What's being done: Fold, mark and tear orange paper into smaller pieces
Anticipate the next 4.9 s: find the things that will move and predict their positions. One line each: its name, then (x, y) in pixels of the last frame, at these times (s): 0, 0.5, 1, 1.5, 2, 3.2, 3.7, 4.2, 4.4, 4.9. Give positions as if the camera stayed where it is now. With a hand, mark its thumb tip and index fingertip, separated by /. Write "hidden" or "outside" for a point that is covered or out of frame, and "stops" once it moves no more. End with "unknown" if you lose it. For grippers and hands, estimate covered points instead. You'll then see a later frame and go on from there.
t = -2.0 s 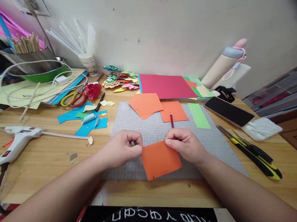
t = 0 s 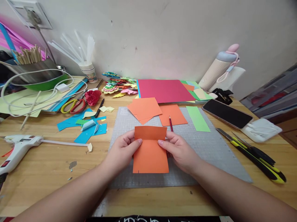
orange paper sheet with pencil marks: (150, 153) (150, 161) (153, 169) (145, 154) (151, 181) (157, 153) (153, 150) (155, 151) stops
left hand: (146, 139)/(150, 135) (150, 149)/(147, 140) (152, 160)/(149, 168) (143, 142)/(136, 149) (148, 163)/(148, 165) (154, 159)/(158, 150) (143, 139)/(146, 134) (142, 145)/(149, 137) stops
right hand: (158, 140)/(151, 134) (165, 146)/(154, 143) (160, 158)/(160, 163) (174, 137)/(174, 140) (153, 163)/(157, 165) (161, 134)/(163, 141) (159, 138)/(154, 131) (165, 137)/(164, 136) (167, 138)/(165, 137) (165, 137)/(169, 135)

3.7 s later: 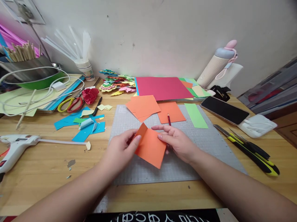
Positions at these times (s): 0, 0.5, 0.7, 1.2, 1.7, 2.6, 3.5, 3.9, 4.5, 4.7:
orange paper sheet with pencil marks: (151, 147) (153, 148) (153, 148) (153, 148) (151, 138) (158, 127) (152, 139) stops
left hand: (141, 136)/(144, 132) (140, 142)/(147, 135) (139, 143)/(148, 134) (140, 141)/(147, 133) (136, 127)/(133, 135) (119, 113)/(113, 109) (137, 143)/(137, 147) (145, 152)/(140, 155) (146, 144)/(140, 146) (146, 145)/(141, 147)
right hand: (157, 135)/(152, 129) (163, 134)/(162, 133) (165, 135)/(163, 135) (163, 134)/(167, 132) (162, 127)/(160, 131) (165, 123)/(164, 127) (157, 146)/(153, 144) (156, 153)/(158, 155) (155, 143)/(160, 147) (156, 144)/(160, 147)

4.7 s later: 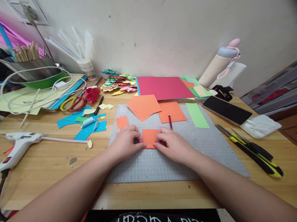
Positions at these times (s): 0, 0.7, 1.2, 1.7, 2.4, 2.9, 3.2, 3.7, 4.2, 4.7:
left hand: (146, 144)/(141, 145) (147, 155)/(149, 153) (144, 163)/(147, 150) (145, 164)/(147, 150) (145, 163)/(147, 149) (140, 163)/(147, 150) (139, 163)/(145, 149) (145, 149)/(144, 154) (144, 148)/(144, 150) (149, 148)/(152, 150)
right hand: (156, 143)/(160, 147) (157, 144)/(161, 147) (152, 142)/(157, 146) (151, 143)/(155, 147) (152, 143)/(154, 146) (151, 160)/(147, 151) (157, 158)/(155, 151) (168, 143)/(166, 148) (161, 146)/(162, 149) (162, 142)/(159, 148)

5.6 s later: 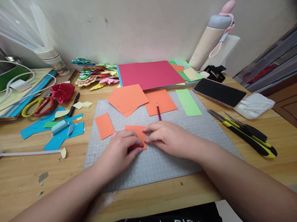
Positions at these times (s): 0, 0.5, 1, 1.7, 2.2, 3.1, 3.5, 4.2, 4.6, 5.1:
orange paper sheet with pencil marks: (137, 136) (137, 135) (136, 136) (135, 137) (135, 136) (134, 136) (134, 138) (133, 138) (131, 149) (132, 162)
left hand: (140, 148)/(143, 150) (140, 147)/(144, 150) (141, 151)/(142, 152) (133, 159)/(145, 154) (135, 159)/(143, 158) (135, 161)/(147, 152) (128, 150)/(130, 147) (127, 146)/(128, 148) (127, 145)/(125, 148) (127, 154)/(125, 163)
right hand: (150, 140)/(147, 147) (151, 143)/(146, 148) (154, 149)/(149, 154) (154, 148)/(149, 154) (152, 153)/(154, 158) (151, 144)/(144, 149) (144, 152)/(143, 149) (142, 149)/(145, 152) (144, 143)/(144, 149) (137, 152)/(136, 157)

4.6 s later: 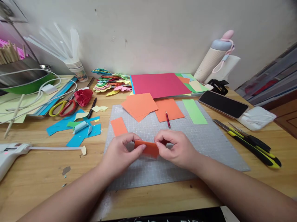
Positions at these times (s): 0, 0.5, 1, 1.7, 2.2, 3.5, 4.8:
orange paper sheet with pencil marks: (147, 149) (149, 159) (146, 158) (154, 173) (159, 174) (150, 171) (156, 152)
left hand: (144, 145)/(141, 147) (146, 152)/(143, 160) (141, 146)/(136, 157) (144, 159)/(144, 164) (138, 163)/(135, 166) (146, 156)/(142, 164) (150, 151)/(147, 149)
right hand: (159, 144)/(160, 149) (153, 152)/(152, 155) (167, 145)/(165, 148) (152, 160)/(156, 165) (156, 157)/(163, 163) (162, 159)/(162, 164) (160, 136)/(159, 127)

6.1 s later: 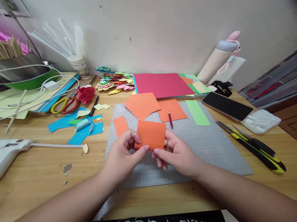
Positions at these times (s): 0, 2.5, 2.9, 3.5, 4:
orange paper sheet with pencil marks: (151, 136) (146, 153) (141, 152) (146, 156) (144, 153)
left hand: (148, 145)/(139, 145) (149, 142)/(141, 147) (149, 142)/(140, 146) (149, 152)/(147, 158) (143, 140)/(138, 146)

